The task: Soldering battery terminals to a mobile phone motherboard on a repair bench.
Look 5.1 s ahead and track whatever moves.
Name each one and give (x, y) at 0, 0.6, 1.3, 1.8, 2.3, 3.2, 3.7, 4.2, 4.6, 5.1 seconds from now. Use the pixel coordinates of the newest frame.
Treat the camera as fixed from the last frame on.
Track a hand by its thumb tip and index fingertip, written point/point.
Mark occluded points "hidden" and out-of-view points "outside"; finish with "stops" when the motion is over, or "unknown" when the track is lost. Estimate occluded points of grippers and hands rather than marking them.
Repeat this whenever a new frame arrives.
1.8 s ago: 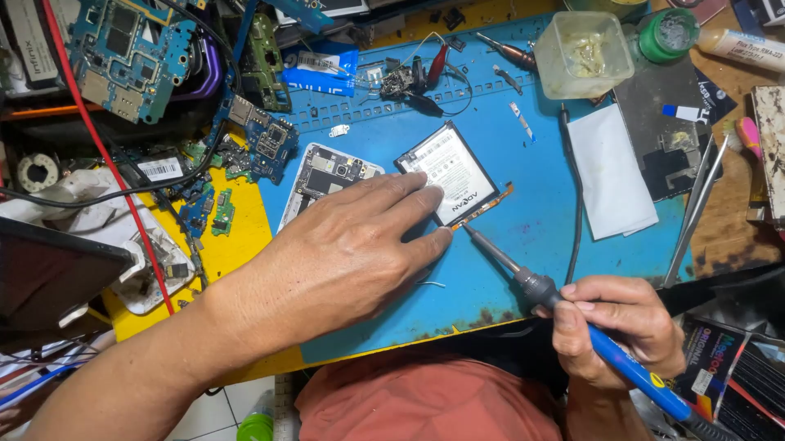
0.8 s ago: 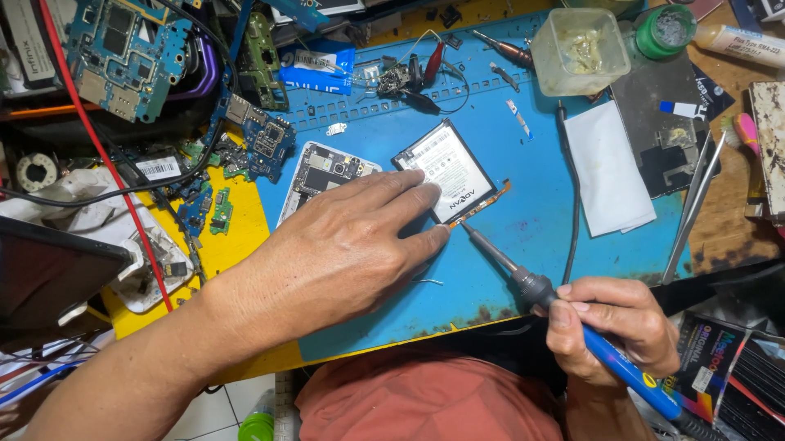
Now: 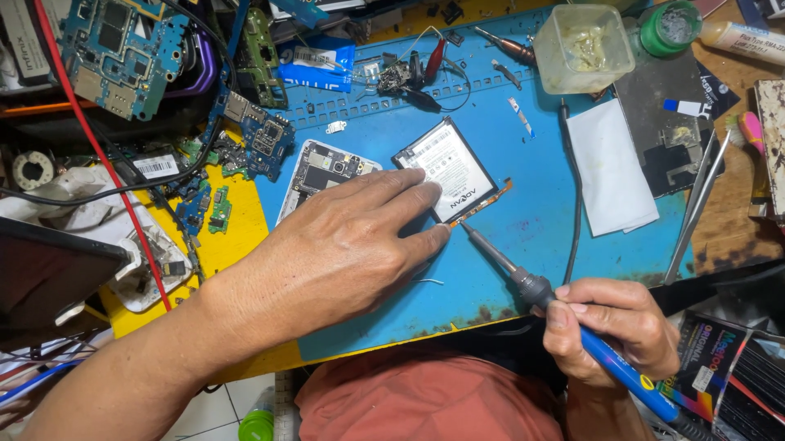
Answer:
left hand: (414, 246)/(433, 231) (415, 245)/(429, 232) (411, 246)/(432, 230) (419, 237)/(426, 228) (417, 232)/(431, 220) (417, 235)/(432, 219) (417, 233)/(432, 221) (418, 234)/(433, 218) (417, 233)/(434, 219) (428, 225)/(456, 173)
right hand: (556, 308)/(594, 309) (553, 317)/(586, 312) (548, 303)/(582, 317) (556, 310)/(588, 312) (555, 311)/(589, 311) (550, 309)/(588, 312) (548, 310)/(581, 315) (544, 309)/(578, 317) (544, 310)/(580, 318) (553, 311)/(590, 312)

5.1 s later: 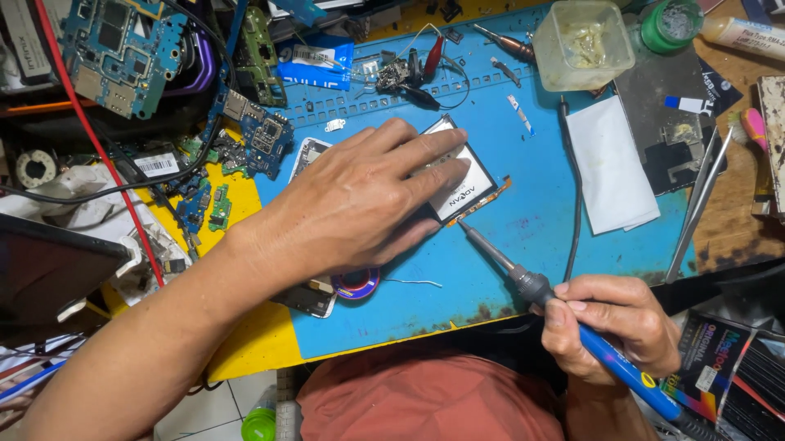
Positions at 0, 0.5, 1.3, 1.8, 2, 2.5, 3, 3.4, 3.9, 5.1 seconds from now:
purple spool of solder wire: (356, 281) (356, 281) (356, 281) (356, 281) (356, 281) (356, 281) (356, 281) (356, 281) (433, 282) hidden
left hand: (428, 221)/(455, 169) (440, 228)/(465, 163) (442, 225)/(462, 165) (439, 222)/(460, 164) (437, 226)/(460, 166) (435, 221)/(458, 164) (434, 216)/(459, 163) (432, 212)/(458, 163) (403, 261)/(398, 282) (424, 238)/(407, 241)
right hand: (554, 308)/(591, 309) (552, 306)/(587, 308) (564, 304)/(589, 304) (567, 302)/(572, 303) (569, 306)/(580, 301) (569, 304)/(587, 305) (563, 305)/(586, 308) (563, 304)/(593, 306) (558, 302)/(588, 312) (560, 306)/(592, 304)

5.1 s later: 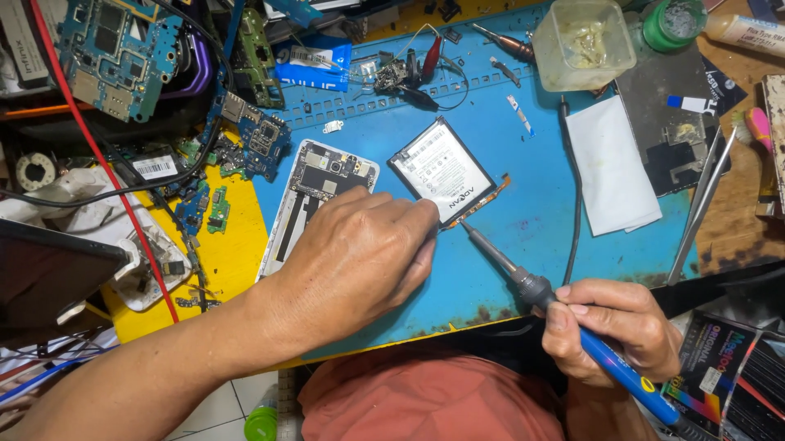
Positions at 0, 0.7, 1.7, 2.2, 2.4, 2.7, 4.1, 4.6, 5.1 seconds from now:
left hand: (426, 239)/(409, 243) (434, 238)/(416, 244) (436, 235)/(420, 241) (428, 236)/(414, 240) (431, 237)/(416, 242) (428, 236)/(420, 241) (430, 266)/(404, 265) (436, 225)/(437, 188) (443, 222)/(445, 183)
right hand: (563, 308)/(595, 306) (561, 307)/(592, 311) (560, 304)/(596, 312) (561, 311)/(594, 310) (562, 308)/(594, 310) (566, 316)/(568, 317) (564, 308)/(594, 310) (557, 303)/(590, 313) (564, 310)/(583, 305)

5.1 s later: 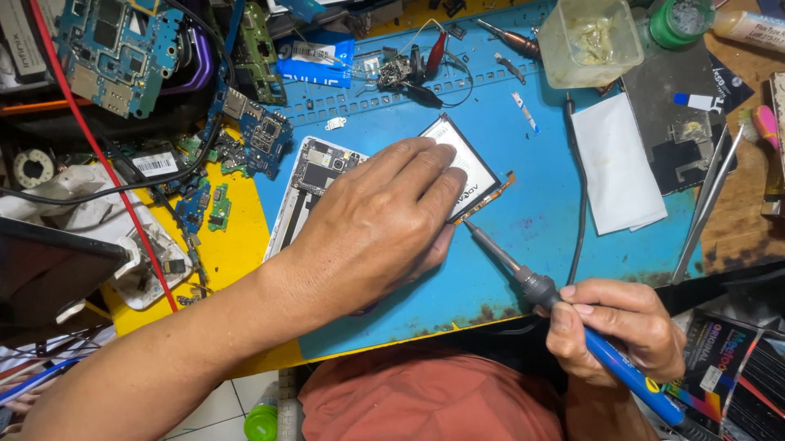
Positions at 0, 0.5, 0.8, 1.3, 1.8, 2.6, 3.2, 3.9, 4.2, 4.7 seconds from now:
left hand: (447, 220)/(450, 181) (443, 216)/(463, 156) (441, 209)/(471, 152) (441, 207)/(469, 159) (436, 201)/(443, 198) (445, 221)/(443, 222) (449, 221)/(451, 222) (451, 223)/(448, 228) (444, 223)/(450, 229) (443, 221)/(441, 226)
right hand: (567, 308)/(587, 304) (562, 308)/(592, 308) (565, 308)/(591, 305) (562, 303)/(592, 310) (555, 307)/(585, 314) (567, 319)/(592, 312) (565, 324)/(601, 320) (562, 323)/(592, 316) (560, 319)/(592, 316) (547, 316)/(583, 312)

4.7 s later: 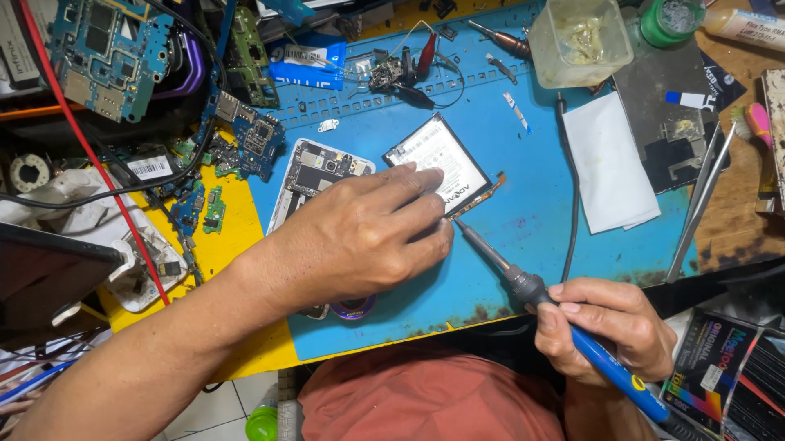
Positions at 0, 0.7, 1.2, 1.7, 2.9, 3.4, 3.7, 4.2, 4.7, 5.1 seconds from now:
left hand: (436, 221)/(434, 226) (435, 215)/(428, 188) (420, 224)/(434, 168) (426, 207)/(454, 138) (427, 214)/(459, 132) (427, 214)/(458, 133) (427, 214)/(458, 133) (424, 214)/(459, 134) (427, 213)/(459, 134) (429, 217)/(459, 143)
right hand: (544, 315)/(579, 311) (543, 312)/(578, 312) (545, 312)/(578, 313) (545, 313)/(579, 311) (551, 308)/(588, 308) (559, 307)/(588, 311) (555, 310)/(587, 316) (554, 310)/(586, 314) (546, 311)/(584, 311) (544, 311)/(577, 312)

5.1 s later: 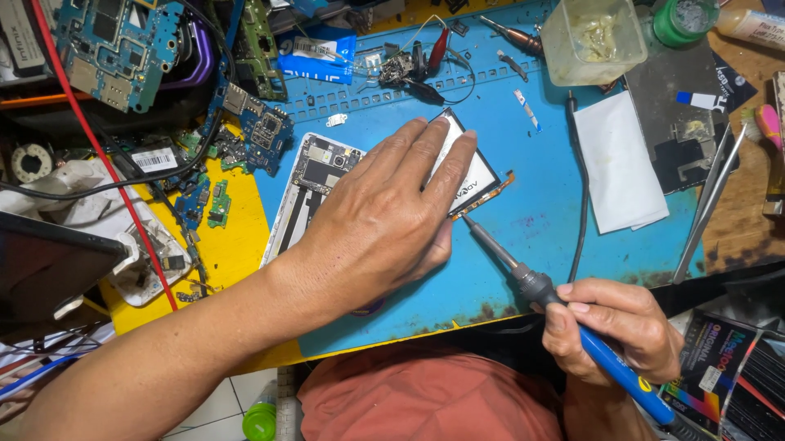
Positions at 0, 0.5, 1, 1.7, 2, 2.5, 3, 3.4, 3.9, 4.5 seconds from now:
left hand: (436, 213)/(470, 139) (432, 222)/(455, 148) stops

